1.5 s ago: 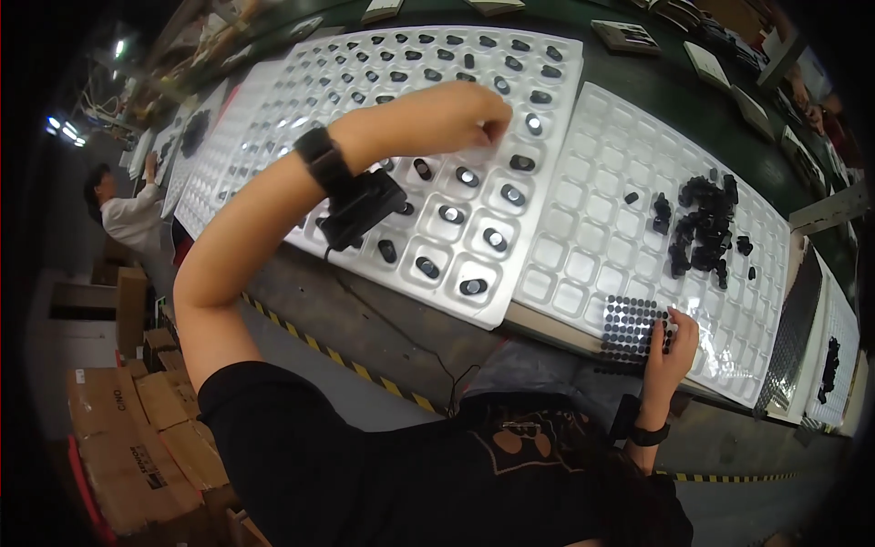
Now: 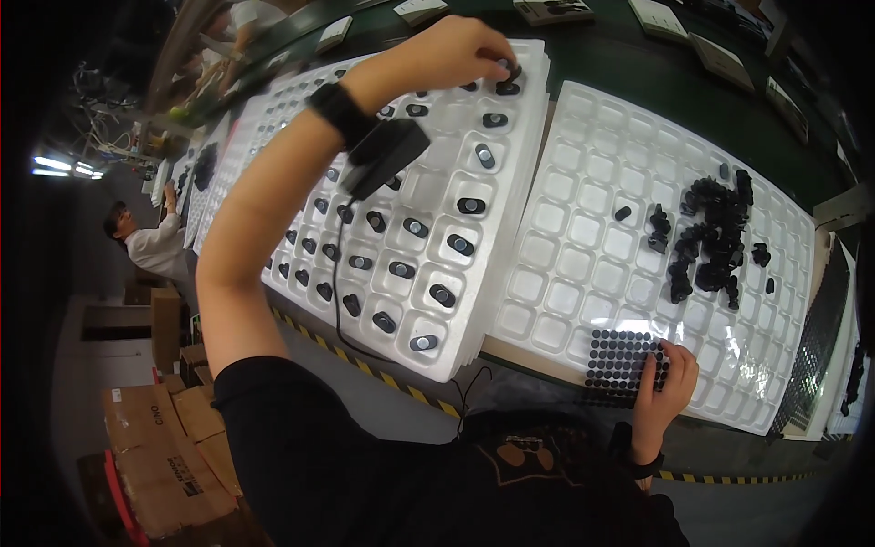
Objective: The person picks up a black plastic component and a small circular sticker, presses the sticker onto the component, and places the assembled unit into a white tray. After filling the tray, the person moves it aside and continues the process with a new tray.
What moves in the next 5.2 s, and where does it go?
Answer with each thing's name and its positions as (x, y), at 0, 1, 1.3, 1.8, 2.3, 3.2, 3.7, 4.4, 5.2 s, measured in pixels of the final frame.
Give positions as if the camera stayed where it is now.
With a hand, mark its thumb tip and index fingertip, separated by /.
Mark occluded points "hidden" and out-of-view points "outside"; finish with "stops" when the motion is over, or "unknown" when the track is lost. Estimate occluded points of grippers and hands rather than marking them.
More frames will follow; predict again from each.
bunch of black plastic components: (509, 70) (490, 66) (469, 72) (485, 125) (447, 219) (377, 247) (357, 301) (625, 345) (622, 331)
left hand: (503, 71)/(512, 61) (487, 93)/(489, 62) (464, 78)/(462, 52) (481, 144)/(489, 106) (437, 230)/(447, 185) (359, 254)/(354, 211) (335, 301)/(339, 259) (634, 329)/(657, 328) (630, 311)/(650, 305)
right hand: (659, 358)/(668, 343) (660, 357)/(668, 344) (660, 357)/(668, 345) (658, 357)/(667, 345) (657, 359)/(667, 345) (658, 355)/(667, 342) (662, 353)/(668, 341) (652, 344)/(663, 335) (660, 334)/(665, 334)

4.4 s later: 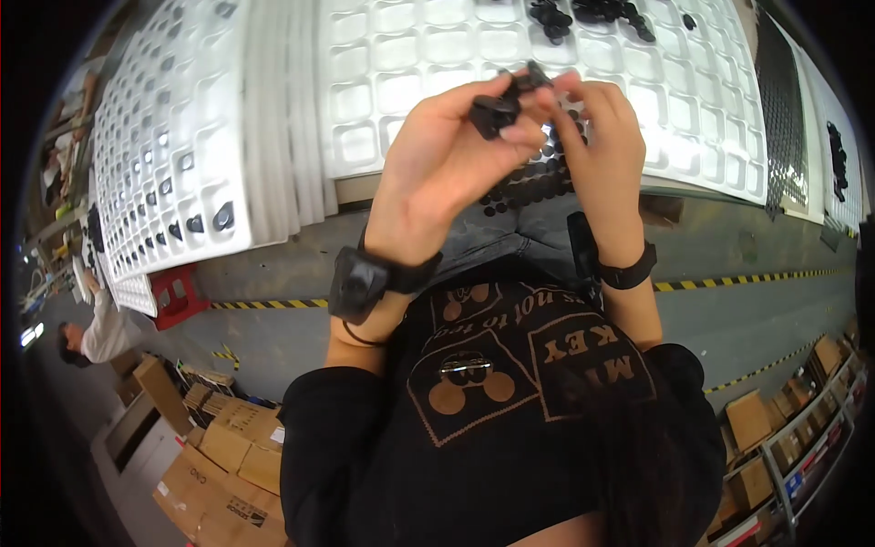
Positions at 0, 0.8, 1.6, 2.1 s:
bunch of black plastic components: (505, 103) (497, 94) (525, 104) (511, 98)
left hand: (498, 70)/(544, 69) (489, 63)/(523, 54) (556, 118)/(547, 82) (533, 100)/(527, 70)
right hand: (559, 107)/(567, 90) (564, 93)/(571, 91) (562, 93)/(568, 61) (567, 91)/(566, 65)

